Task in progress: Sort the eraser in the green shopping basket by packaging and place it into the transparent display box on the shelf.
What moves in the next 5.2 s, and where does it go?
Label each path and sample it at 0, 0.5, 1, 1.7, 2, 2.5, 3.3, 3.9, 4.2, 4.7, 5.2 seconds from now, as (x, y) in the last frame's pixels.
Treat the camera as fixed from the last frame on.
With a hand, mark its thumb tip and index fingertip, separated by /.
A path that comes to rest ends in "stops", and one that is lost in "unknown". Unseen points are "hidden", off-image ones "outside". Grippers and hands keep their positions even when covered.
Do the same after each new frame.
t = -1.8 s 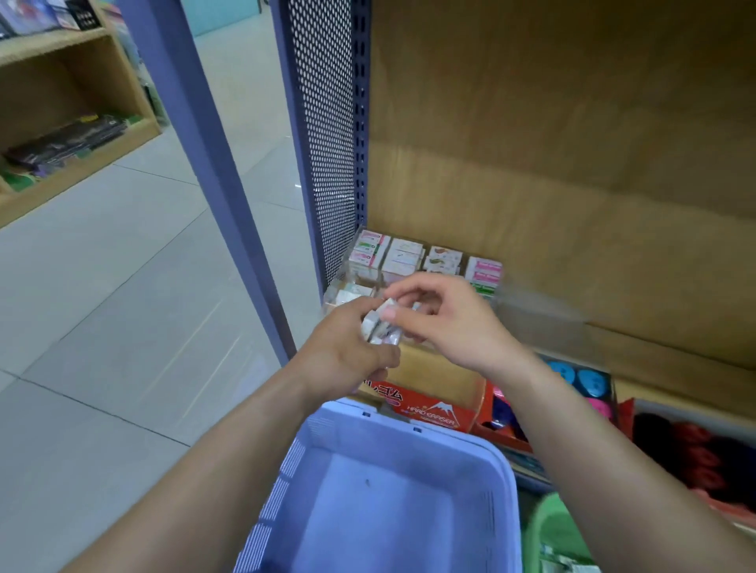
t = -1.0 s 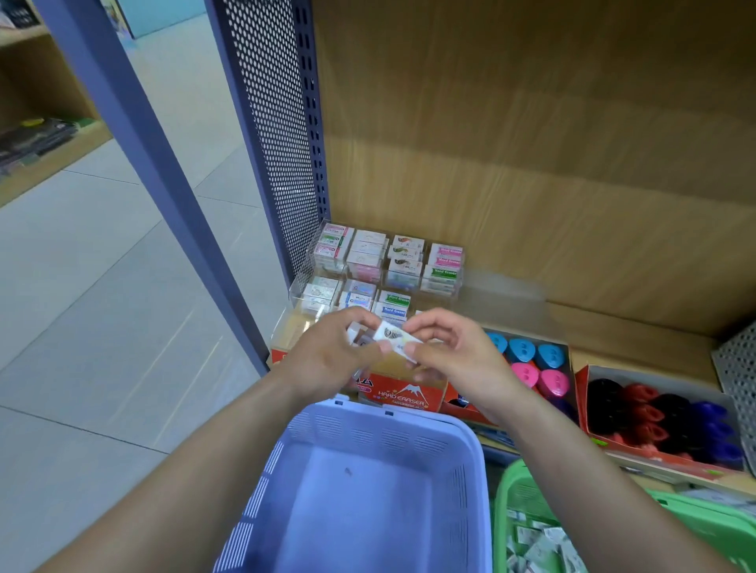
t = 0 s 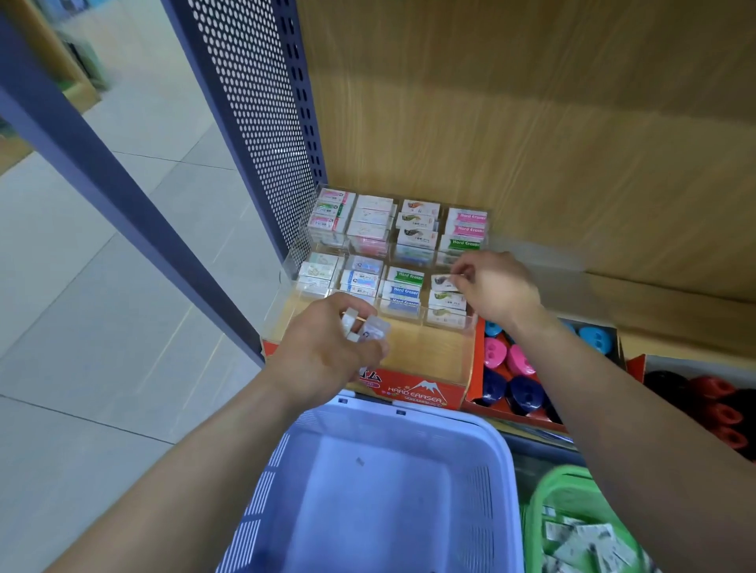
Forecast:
pale lilac eraser: (373, 330) (381, 330) (406, 322) (440, 324) (392, 283) (360, 273) (365, 267) stops
pink and white eraser: hidden hidden hidden (314, 391) (282, 379) (293, 359) (362, 335) (417, 294) (399, 289) stops
white eraser with green picture: (350, 320) (357, 321) (372, 310) (320, 335) (274, 322) (273, 304) (312, 290) (307, 337) (317, 337) (333, 327) (398, 321)
left hand: (390, 343)/(378, 315) (398, 349)/(388, 315) (422, 353)/(415, 307) (351, 366)/(348, 330) (303, 337)/(303, 321) (303, 306)/(302, 300) (349, 306)/(347, 297) (322, 362)/(324, 330) (328, 360)/(320, 321) (345, 353)/(344, 320) (391, 338)/(382, 321)
right hand: (457, 274)/(453, 275) (456, 285)/(443, 278) (416, 316)/(411, 301) (444, 341)/(428, 315) (387, 289)/(392, 275) (364, 277)/(364, 290) (374, 349)/(365, 316) (435, 301)/(428, 288) (411, 283)/(403, 285) (406, 288)/(395, 276) (400, 322)/(394, 293)

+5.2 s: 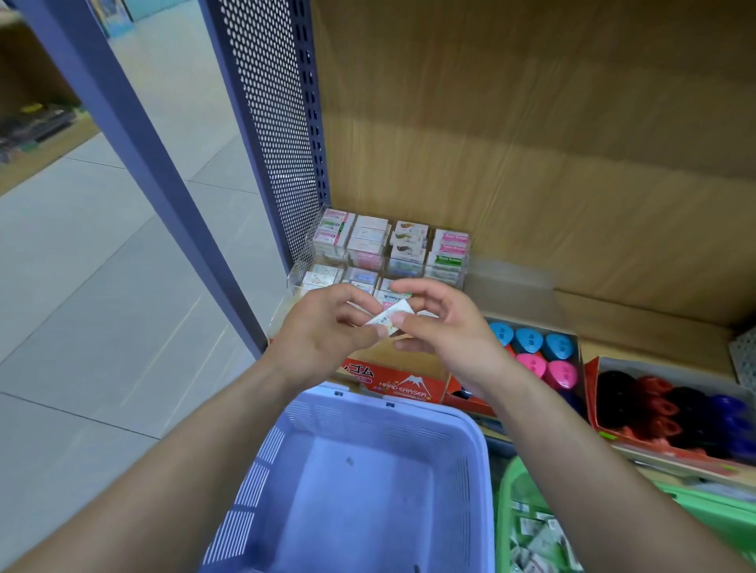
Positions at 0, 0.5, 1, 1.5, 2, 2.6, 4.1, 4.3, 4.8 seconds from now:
white eraser with green picture: (391, 317) (408, 337) (446, 305) (432, 300) (438, 299) (438, 299) hidden hidden hidden
pink and white eraser: hidden hidden hidden hidden hidden hidden outside outside (560, 552)
left hand: (386, 328)/(379, 314) (399, 355)/(395, 331) (400, 342)/(398, 317) (396, 336)/(393, 317) (460, 397)/(456, 375) outside/(561, 543) outside outside outside/(547, 528)
right hand: (393, 315)/(389, 292) (412, 338)/(397, 328) (453, 310)/(451, 297) (437, 301)/(433, 307) (512, 370)/(511, 353) outside/(655, 553) outside outside outside

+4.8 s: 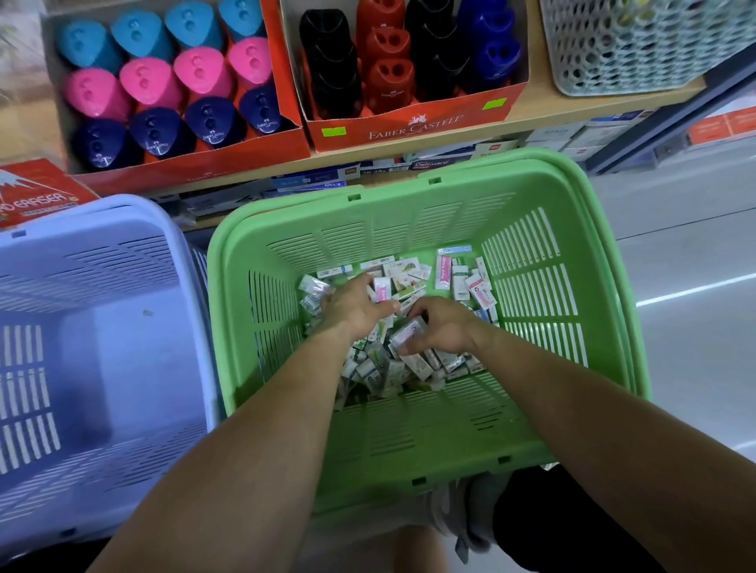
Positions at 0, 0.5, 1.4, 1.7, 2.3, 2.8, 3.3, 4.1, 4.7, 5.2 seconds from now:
pale lilac eraser: (408, 332) (421, 299) (405, 276) (410, 279) (428, 282) (430, 278) (403, 280) (399, 274) (51, 252) outside
light blue and white eraser: hidden hidden hidden hidden hidden hidden (389, 282) (364, 252) outside outside
pink and white eraser: (382, 289) (375, 272) (384, 274) (393, 274) (368, 276) (375, 271) (376, 283) hidden hidden hidden
white eraser with green edge: hidden hidden hidden hidden hidden hidden hidden (329, 266) outside outside
white eraser with blue edge: hidden hidden hidden hidden hidden hidden hidden (314, 268) outside outside
left hand: (400, 303)/(371, 274) (390, 286)/(364, 259) (406, 296)/(392, 266) (409, 301)/(396, 261) (391, 287)/(370, 268) (397, 278)/(390, 271) (408, 298)/(392, 268) (389, 283)/(366, 249) outside outside
right hand: (395, 353)/(405, 321) (421, 319)/(418, 302) (402, 291)/(410, 264) (402, 283)/(396, 260) (415, 296)/(413, 276) (414, 291)/(409, 273) (402, 290)/(399, 272) (397, 275)/(393, 250) (50, 264)/(3, 222) outside

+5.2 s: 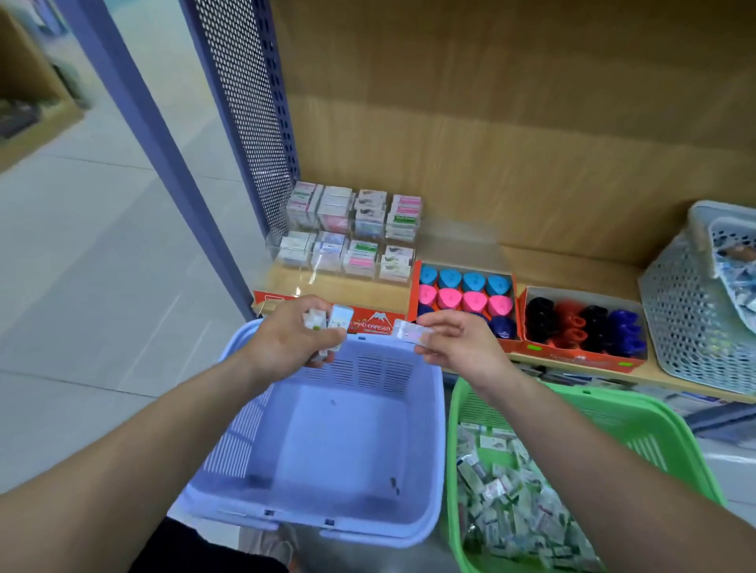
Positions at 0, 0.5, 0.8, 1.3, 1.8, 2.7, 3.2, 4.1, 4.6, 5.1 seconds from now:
pale lilac eraser: (412, 333) (387, 264) (353, 241) (330, 245) (330, 243) (328, 236) stops
light blue and white eraser: (339, 319) (316, 270) (290, 256) (275, 250) (299, 244) (385, 251) (296, 222) (292, 231) (298, 231) (298, 231)
pink and white eraser: hidden hidden hidden hidden hidden hidden hidden hidden (282, 236) (338, 259)
white eraser with green edge: (318, 319) (296, 272) (272, 259) (257, 254) (279, 250) (276, 264) (251, 245) (251, 236) (274, 231) (319, 236)
white eraser with blue edge: (310, 320) (289, 274) (266, 261) (251, 255) (272, 250) (269, 265) (243, 246) (243, 238) (263, 234) (309, 239)
left hand: (343, 334)/(334, 322) (320, 278)/(313, 268) (294, 264)/(286, 255) (280, 258)/(271, 248) (302, 259)/(292, 244) (300, 275)/(291, 266) (274, 252)/(267, 242) (275, 244)/(265, 230) (301, 243)/(291, 233) (340, 254)/(341, 241)
right hand: (422, 339)/(418, 325) (392, 263)/(395, 258) (356, 235)/(361, 233) (334, 239)/(330, 238) (322, 224)/(307, 223) (392, 255)/(386, 245) (302, 215)/(298, 211) (297, 233)/(292, 230) (302, 225)/(284, 205) (342, 240)/(340, 233)

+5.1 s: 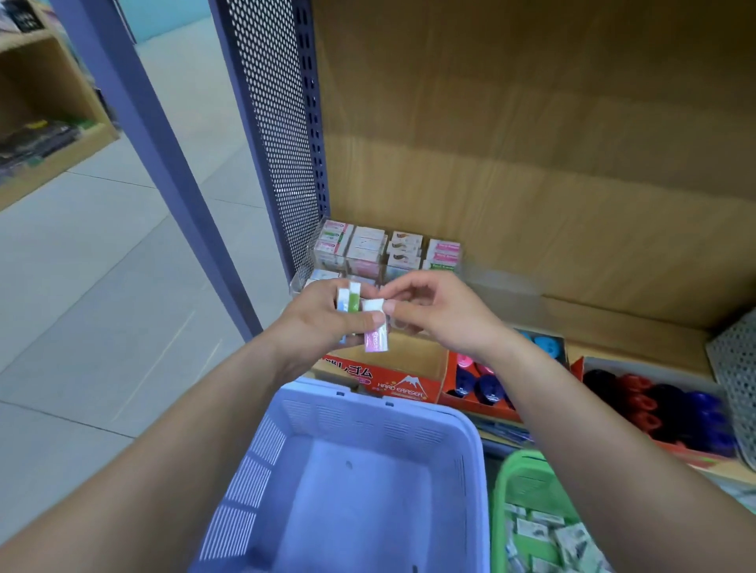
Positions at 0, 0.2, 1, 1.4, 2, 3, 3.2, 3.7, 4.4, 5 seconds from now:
pink and white eraser: (374, 325) (379, 320) (413, 308) (392, 296) (391, 299) (391, 299) (391, 299) (391, 299) hidden hidden
white eraser with green edge: (354, 298) (353, 293) (346, 328) (340, 313) (356, 308) (390, 334) (385, 337) (402, 335) (321, 278) (323, 275)
white eraser with blue edge: (343, 300) (343, 297) (339, 329) (328, 313) (338, 307) (362, 321) (361, 326) (348, 321) (291, 292) (289, 285)
left hand: (378, 321)/(378, 303) (381, 315)/(377, 299) (355, 350)/(353, 332) (356, 329)/(344, 311) (365, 331)/(353, 306) (384, 332)/(384, 313) (381, 341)/(375, 327) (353, 345)/(356, 314) (294, 303)/(297, 293) (294, 302)/(297, 281)
right hand: (381, 306)/(379, 297) (379, 328)/(386, 304) (424, 312)/(415, 298) (402, 285)/(398, 288) (382, 282)/(373, 283) (388, 326)/(388, 311) (386, 353)/(386, 331) (414, 340)/(408, 326) (330, 271)/(330, 266) (329, 273)/(319, 264)

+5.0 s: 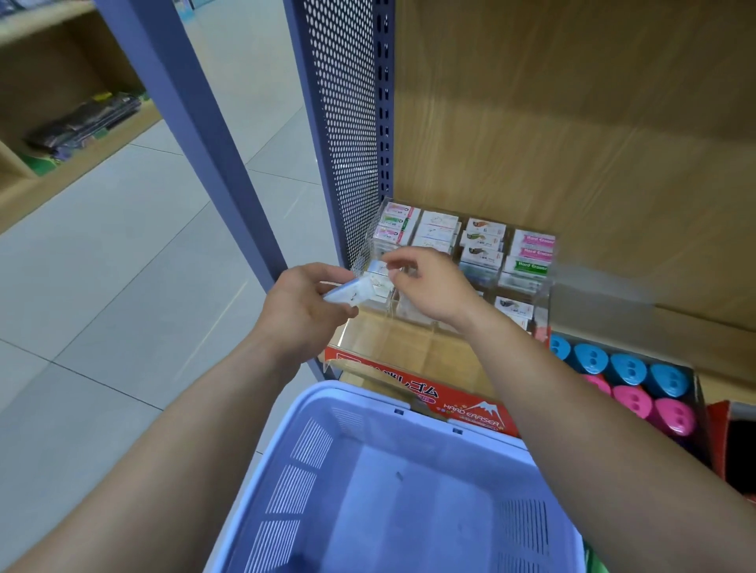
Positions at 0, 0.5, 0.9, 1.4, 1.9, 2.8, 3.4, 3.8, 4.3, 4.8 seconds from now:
white eraser with blue edge: (350, 292) (441, 320) (437, 312) (373, 277) (388, 278) hidden hidden hidden hidden hidden
left hand: (352, 308)/(357, 282) (429, 318)/(424, 311) (389, 331)/(385, 318) (351, 301)/(348, 289) (395, 321)/(389, 304) outside outside outside outside outside
right hand: (391, 269)/(380, 257) (443, 308)/(437, 285) (437, 314)/(430, 296) (378, 267)/(375, 270) (418, 296)/(416, 276) outside outside outside outside outside

